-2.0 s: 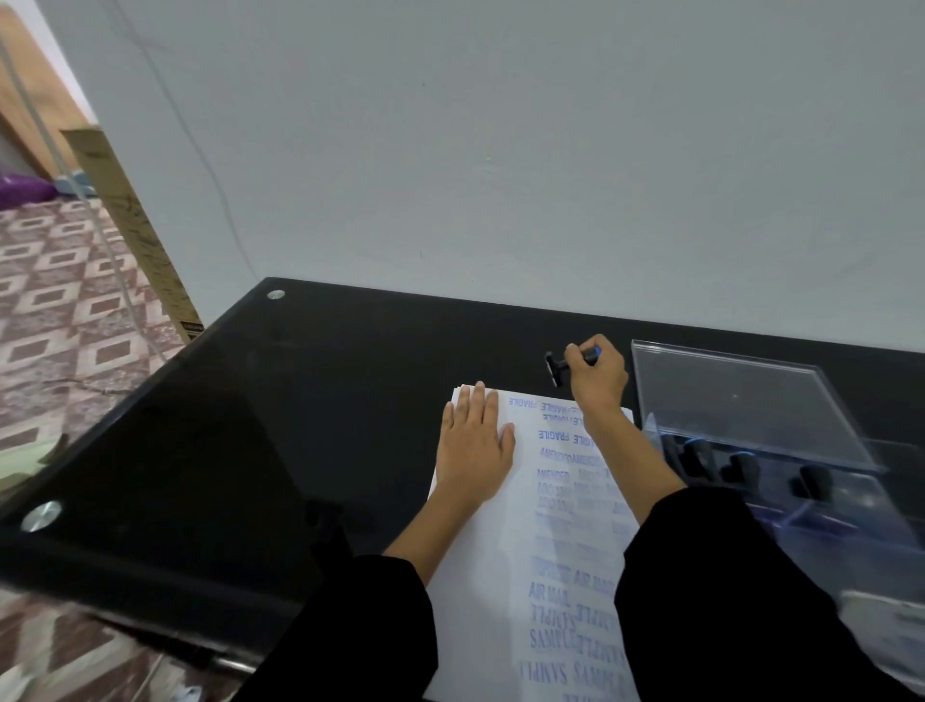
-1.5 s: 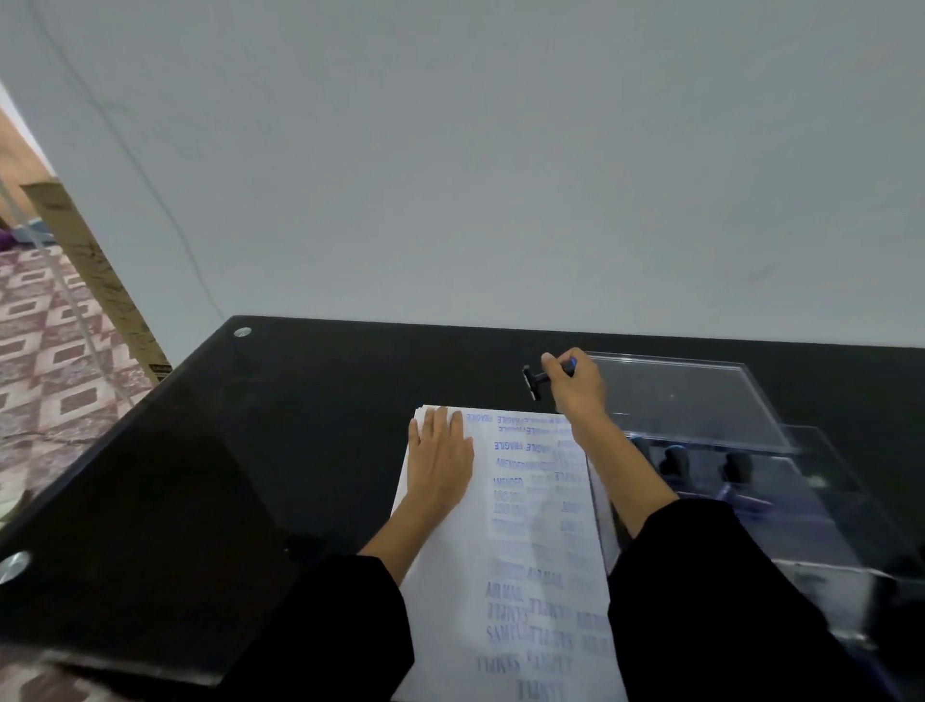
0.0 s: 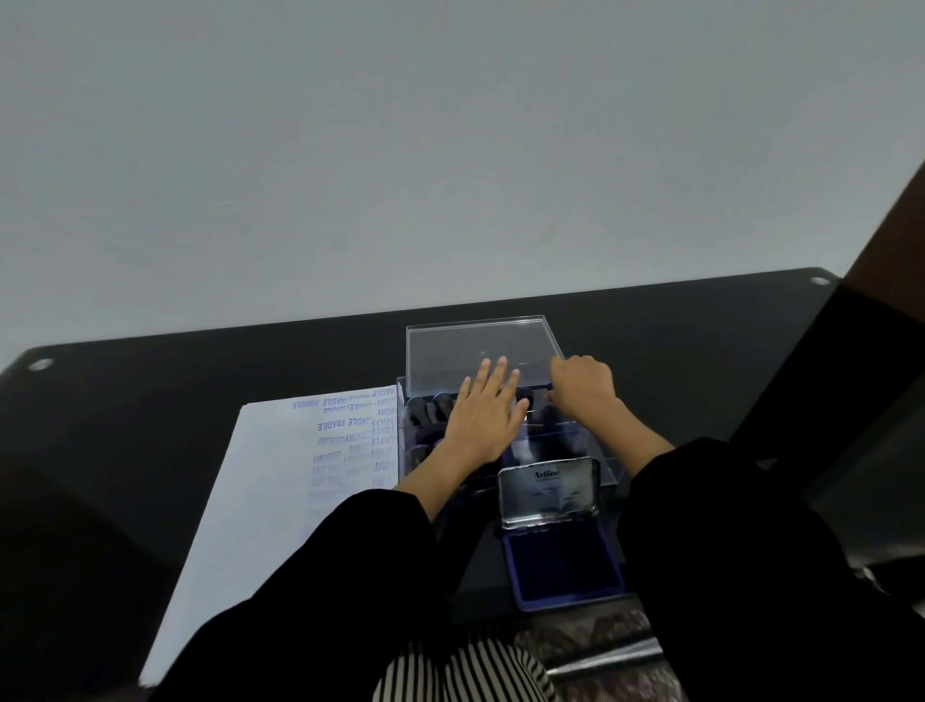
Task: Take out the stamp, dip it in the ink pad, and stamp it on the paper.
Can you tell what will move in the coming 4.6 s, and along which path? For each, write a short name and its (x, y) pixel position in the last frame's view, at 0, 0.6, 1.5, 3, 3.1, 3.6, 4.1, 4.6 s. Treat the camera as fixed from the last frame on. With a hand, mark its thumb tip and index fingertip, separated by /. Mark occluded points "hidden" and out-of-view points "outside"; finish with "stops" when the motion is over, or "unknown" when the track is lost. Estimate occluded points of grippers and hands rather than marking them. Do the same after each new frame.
black rubber stamp with blue cap: (539, 404) (542, 400) (536, 361) (550, 515) (547, 518) (540, 518) stops
left hand: (523, 397)/(513, 364) (521, 398)/(511, 365) (506, 404)/(497, 373) (479, 585)/(481, 526) (477, 584)/(479, 525) (479, 585)/(481, 525) (485, 609)/(481, 526) (478, 609)/(480, 526)
right hand: (548, 384)/(559, 365) (549, 378)/(553, 368) (534, 353)/(544, 338) (536, 541)/(543, 515) (535, 538)/(542, 517) (533, 534)/(549, 545) stops

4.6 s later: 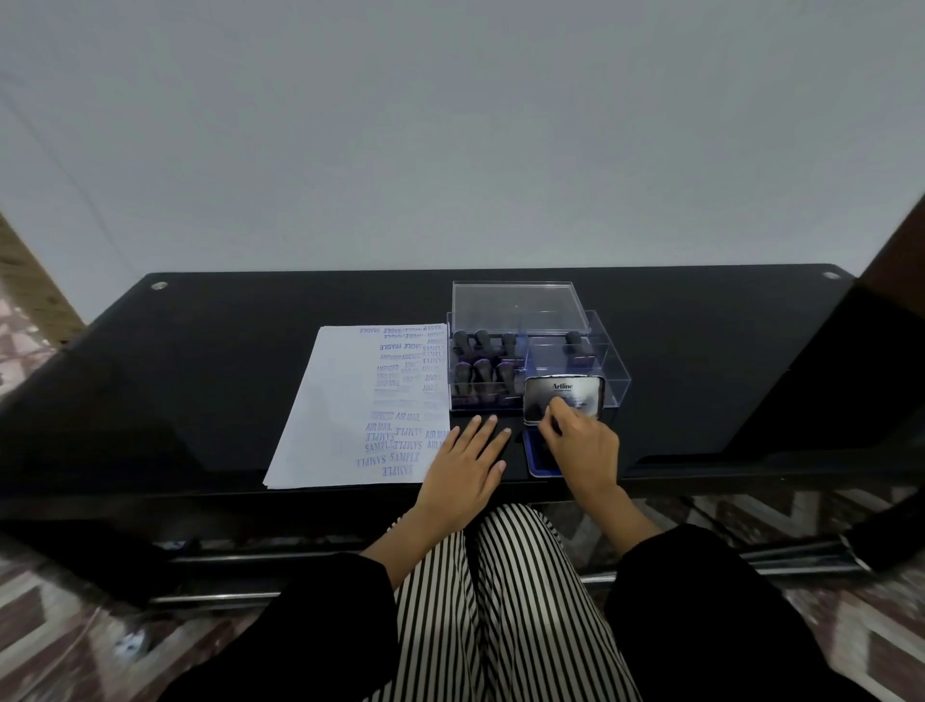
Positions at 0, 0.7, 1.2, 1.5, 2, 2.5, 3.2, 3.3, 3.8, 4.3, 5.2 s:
black rubber stamp with blue cap: (554, 424) (554, 423) (556, 428) (551, 420) (553, 424) (554, 429) (552, 422) (554, 421) (442, 319) (371, 317) (367, 327)
left hand: (504, 461)/(507, 420) (505, 461)/(507, 422) (505, 462)/(507, 423) (504, 462)/(507, 423) (505, 464)/(508, 422) (505, 464)/(507, 422) (506, 451)/(506, 421) (504, 431)/(503, 413) (359, 333)/(362, 320) (349, 335)/(339, 313) (352, 343)/(340, 322)
right hand: (548, 427)/(560, 434) (546, 425)/(556, 430) (548, 424)/(558, 435) (544, 421)/(555, 428) (548, 427)/(559, 435) (550, 432)/(559, 440) (546, 428)/(556, 432) (547, 421)/(557, 428) (443, 296)/(449, 314) (358, 301)/(367, 309) (358, 311)/(365, 319)

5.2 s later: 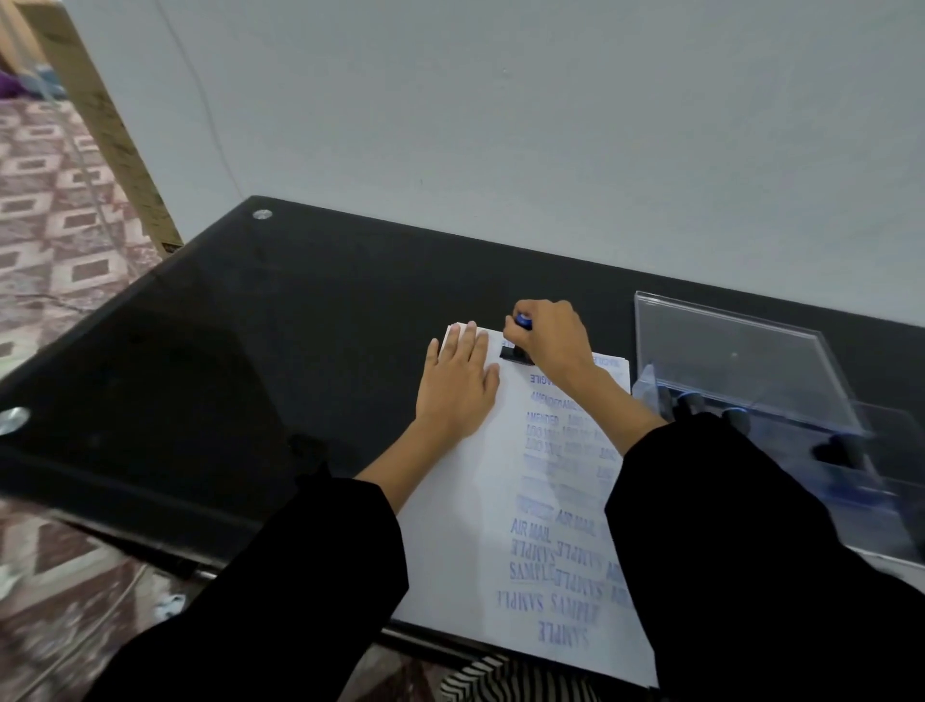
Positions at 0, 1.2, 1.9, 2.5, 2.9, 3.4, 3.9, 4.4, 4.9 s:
black rubber stamp with blue cap: (519, 342) (514, 344) (514, 343) (544, 328) (579, 322) (686, 325) (915, 577) (907, 683) (870, 679)
left hand: (493, 359)/(480, 322) (494, 360)/(481, 323) (493, 359)/(481, 322) (493, 359)/(482, 322) (493, 360)/(483, 324) (563, 367)/(562, 334) (748, 579)/(774, 560) (757, 667)/(760, 584) (757, 669)/(761, 587)
right hand: (511, 314)/(519, 330) (511, 319)/(517, 329) (507, 319)/(514, 328) (543, 302)/(546, 316) (591, 307)/(587, 318) (704, 298)/(704, 321) (903, 528)/(924, 582) (891, 651)/(896, 661) (859, 645)/(868, 671)

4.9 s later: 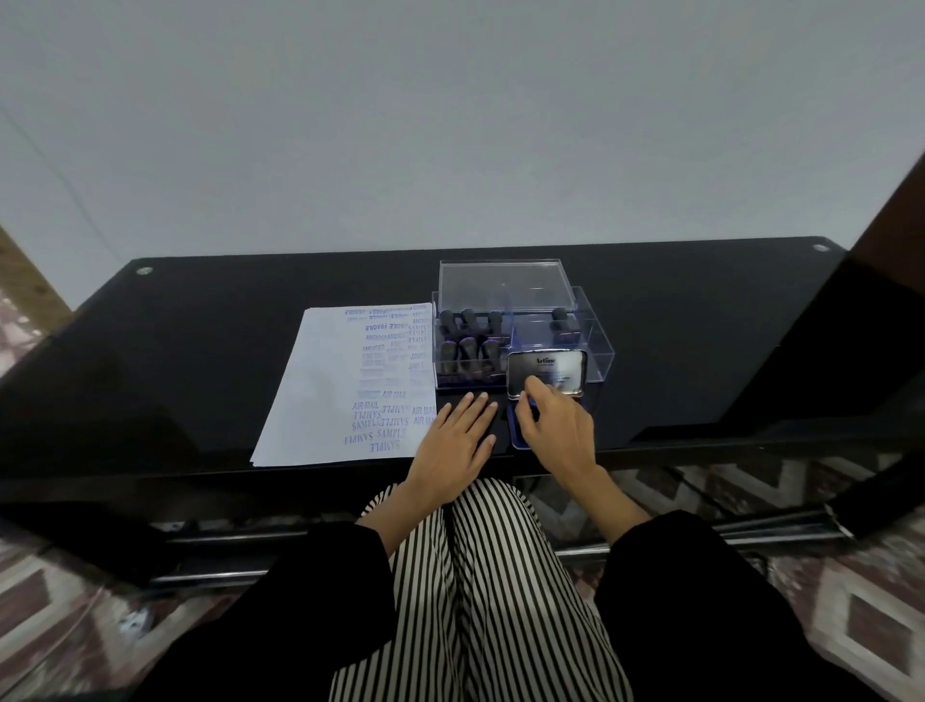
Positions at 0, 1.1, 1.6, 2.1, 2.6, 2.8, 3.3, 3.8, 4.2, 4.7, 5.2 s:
black rubber stamp with blue cap: (532, 408) (532, 405) (533, 402) (533, 407) (531, 396) (531, 400) (528, 391) (531, 396) (530, 389) (531, 403) (531, 409)

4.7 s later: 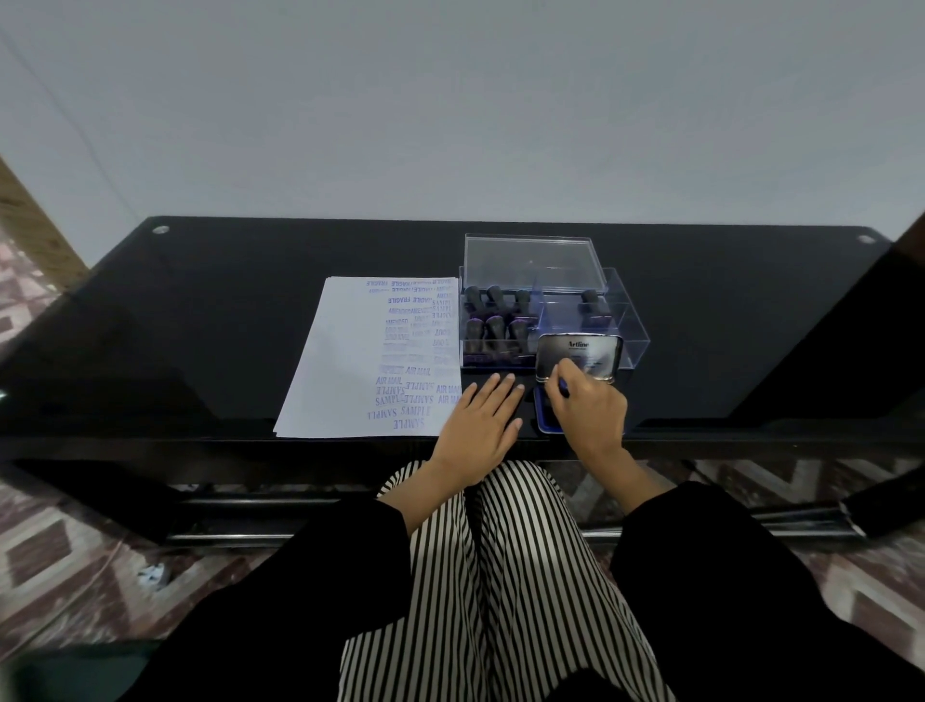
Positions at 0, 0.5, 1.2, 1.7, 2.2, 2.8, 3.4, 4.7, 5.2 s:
black rubber stamp with blue cap: (561, 388) (561, 394) (560, 344) (404, 261) (379, 277) (372, 288) (369, 289) (419, 262) (504, 257)
left hand: (521, 418)/(520, 379) (520, 419)/(520, 379) (494, 360)/(505, 353) (344, 277)/(348, 269) (352, 298)/(346, 277) (353, 300)/(347, 279) (353, 299)/(346, 278) (353, 299)/(348, 284) (440, 277)/(449, 262)
right hand: (560, 365)/(567, 390) (563, 373)/(568, 398) (553, 320)/(558, 340) (385, 229)/(403, 254) (362, 254)/(380, 270) (359, 263)/(374, 278) (365, 271)/(370, 283) (419, 238)/(424, 254) (500, 235)/(508, 250)

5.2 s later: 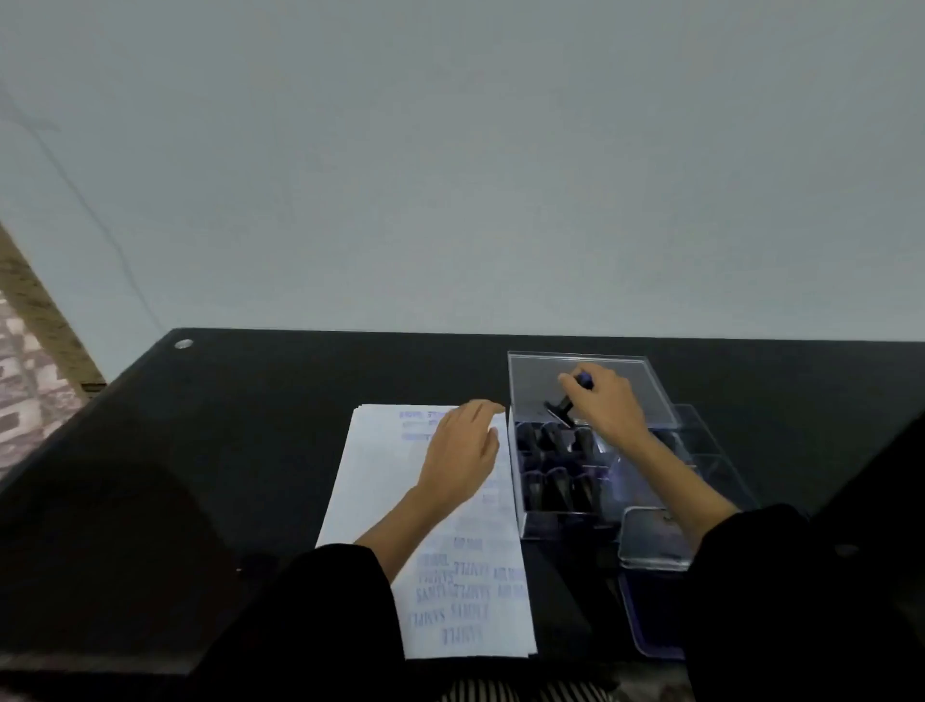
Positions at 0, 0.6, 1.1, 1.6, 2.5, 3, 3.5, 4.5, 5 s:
black rubber stamp with blue cap: (569, 400) (641, 424) (637, 440) (633, 441) hidden hidden hidden (665, 477) (665, 477)
black rubber stamp with light blue label: (585, 440) hidden hidden hidden (581, 440) (576, 444) (600, 414) (656, 575) (650, 567)
left hand: (494, 422)/(502, 402) (616, 428)/(613, 392) (616, 429)/(612, 395) (615, 429)/(612, 395) (535, 415)/(529, 385) (534, 422)/(529, 389) (555, 425)/(552, 387) (594, 629)/(601, 568) (593, 631)/(600, 570)
right hand: (563, 374)/(574, 393) (631, 414)/(636, 406) (628, 432)/(642, 420) (622, 437)/(633, 427) (571, 416)/(581, 413) (578, 427)/(585, 417) (604, 396)/(605, 379) (655, 577)/(661, 569) (659, 571)/(665, 569)

